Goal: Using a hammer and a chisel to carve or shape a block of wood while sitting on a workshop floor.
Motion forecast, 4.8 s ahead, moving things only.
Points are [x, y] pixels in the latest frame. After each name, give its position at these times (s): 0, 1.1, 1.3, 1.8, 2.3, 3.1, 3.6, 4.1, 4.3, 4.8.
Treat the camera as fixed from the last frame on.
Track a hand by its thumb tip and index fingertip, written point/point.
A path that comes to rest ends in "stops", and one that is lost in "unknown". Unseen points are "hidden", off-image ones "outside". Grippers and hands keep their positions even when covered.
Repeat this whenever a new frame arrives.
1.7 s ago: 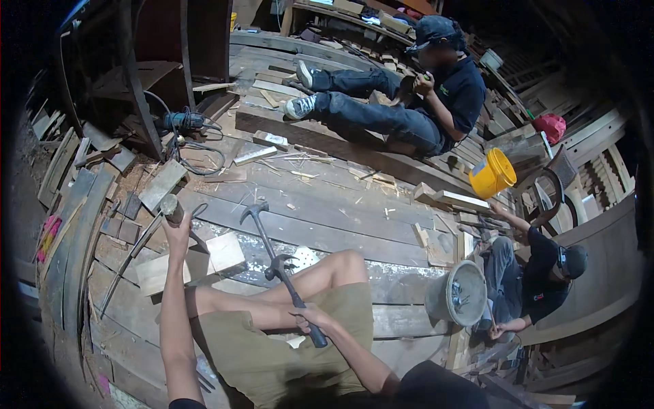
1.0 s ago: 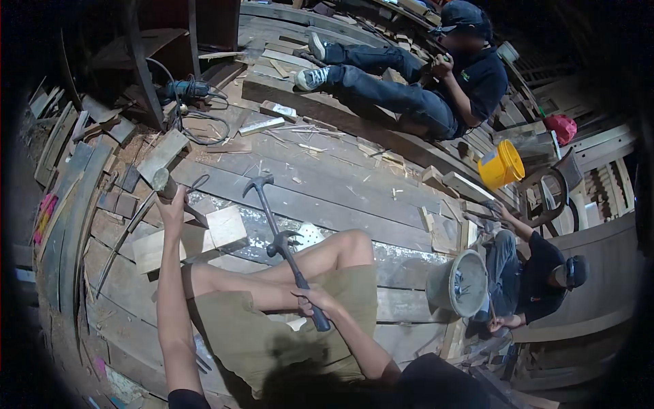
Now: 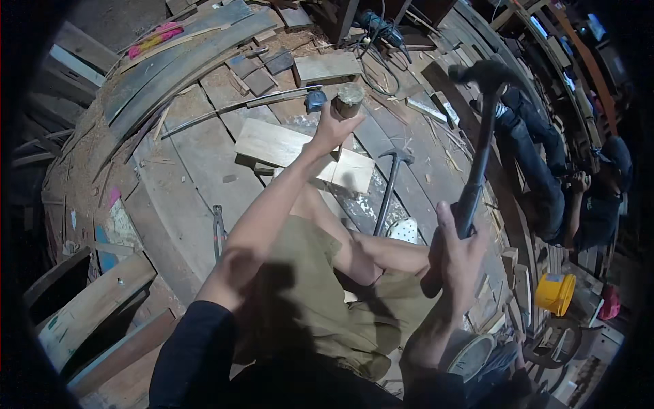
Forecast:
claw hammer with dark blue grip: [479, 164] [430, 252] [418, 264] [405, 268] [404, 268] [410, 253] [423, 147] [444, 164] [473, 129] [442, 186]
left hand: [365, 114]/[358, 109] [345, 110]/[339, 104] [348, 111]/[341, 110] [342, 110]/[337, 115] [350, 110]/[343, 113] [360, 119]/[352, 107] [366, 119]/[362, 112] [369, 118]/[364, 111] [371, 119]/[367, 108] [373, 123]/[366, 108]
right hand: [442, 205]/[444, 222] [410, 254]/[408, 263] [404, 267]/[401, 274] [389, 271]/[392, 279] [388, 273]/[392, 280] [395, 262]/[397, 273] [399, 182]/[407, 199] [411, 204]/[421, 220] [411, 181]/[419, 192] [417, 211]/[423, 231]

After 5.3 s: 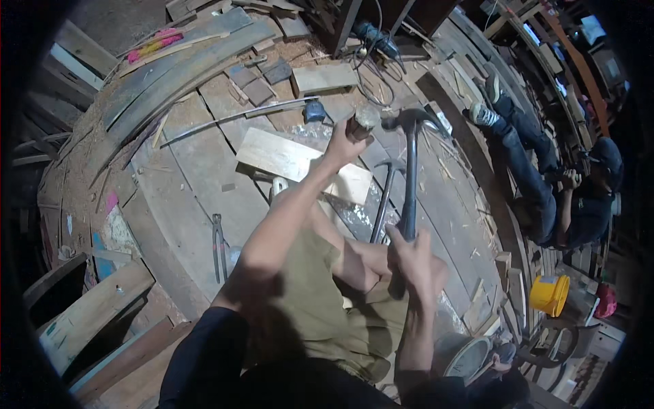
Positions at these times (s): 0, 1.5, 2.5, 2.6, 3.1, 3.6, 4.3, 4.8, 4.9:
claw hammer with dark blue grip: [410, 199] [426, 191] [417, 222] [424, 237] [410, 285] [398, 284] stops
wooden-handled chisel: [356, 135] [362, 144] [360, 140] [354, 135] [299, 137] [310, 141] [340, 129] stops
left hand: [373, 137]/[370, 119] [379, 145]/[375, 127] [380, 142]/[375, 128] [372, 138]/[367, 129] [311, 128]/[305, 130] [322, 135]/[317, 137] [354, 125]/[347, 122] stops
right hand: [394, 228]/[397, 242] [402, 215]/[405, 229] [398, 248]/[400, 262] [400, 261]/[405, 275] [393, 294]/[398, 304] [386, 290]/[391, 298] stops

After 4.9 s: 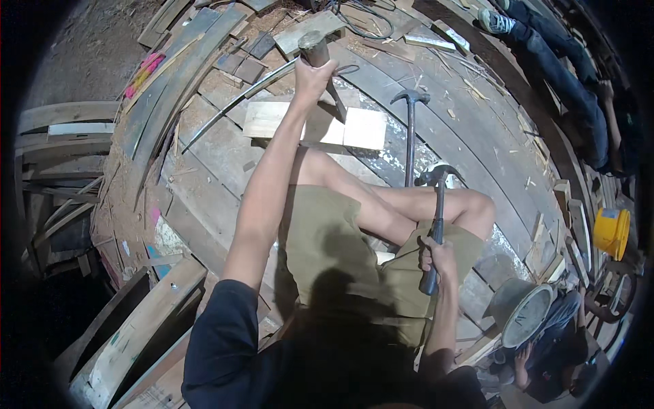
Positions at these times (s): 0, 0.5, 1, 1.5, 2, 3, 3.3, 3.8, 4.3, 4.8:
claw hammer with dark blue grip: [437, 227] [437, 227] [436, 228] [436, 227] [449, 157] [409, 106] [382, 134] [380, 105] [401, 120] [384, 129]
wooden-handled chisel: [324, 72] [321, 82] [324, 81] [326, 83] [344, 84] [341, 82] [335, 88] [337, 88] [340, 86] [342, 86]
left hand: [337, 62]/[332, 65] [333, 73]/[329, 76] [336, 73]/[334, 75] [342, 75]/[335, 75] [363, 81]/[352, 70] [360, 81]/[350, 71] [352, 82]/[344, 76] [352, 80]/[344, 78] [358, 86]/[349, 82] [361, 85]/[351, 75]
right hand: [425, 237]/[432, 246] [425, 237]/[430, 245] [423, 235]/[429, 245] [423, 234]/[427, 245] [426, 196]/[434, 215] [393, 150]/[403, 160] [378, 167]/[389, 180] [387, 147]/[399, 152] [383, 169]/[391, 183] [385, 165]/[396, 173]

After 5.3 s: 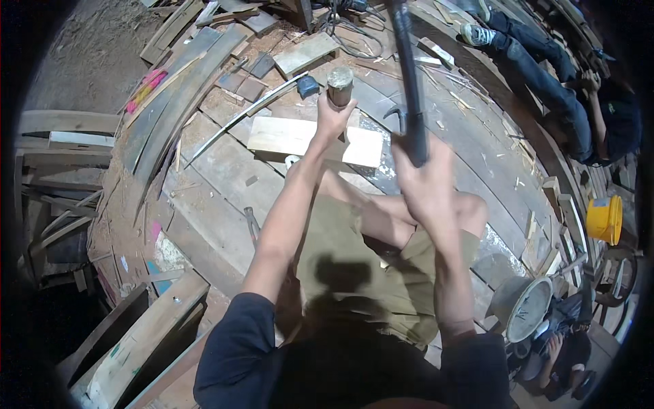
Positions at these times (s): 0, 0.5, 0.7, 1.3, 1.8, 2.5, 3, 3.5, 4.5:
claw hammer with dark blue grip: [414, 107] [442, 177] [448, 227] [432, 234] stops
wooden-handled chisel: [340, 102] [329, 106] [320, 102] [297, 147] [338, 181] [319, 173] [323, 179] [328, 180] [331, 177]
left hand: [357, 102]/[348, 95] [343, 100]/[336, 99] [330, 84]/[320, 79] [292, 139]/[290, 134] [351, 187]/[345, 176] [328, 177]/[320, 169] [337, 177]/[326, 169] [342, 179]/[334, 170] [349, 179]/[337, 169]
right hand: [396, 146]/[402, 153] [421, 201]/[427, 216] [432, 236]/[437, 246] [421, 242]/[426, 250] [420, 241]/[423, 249] [419, 240]/[424, 249] [419, 240]/[423, 248] [420, 238]/[425, 246] [422, 235]/[423, 242]

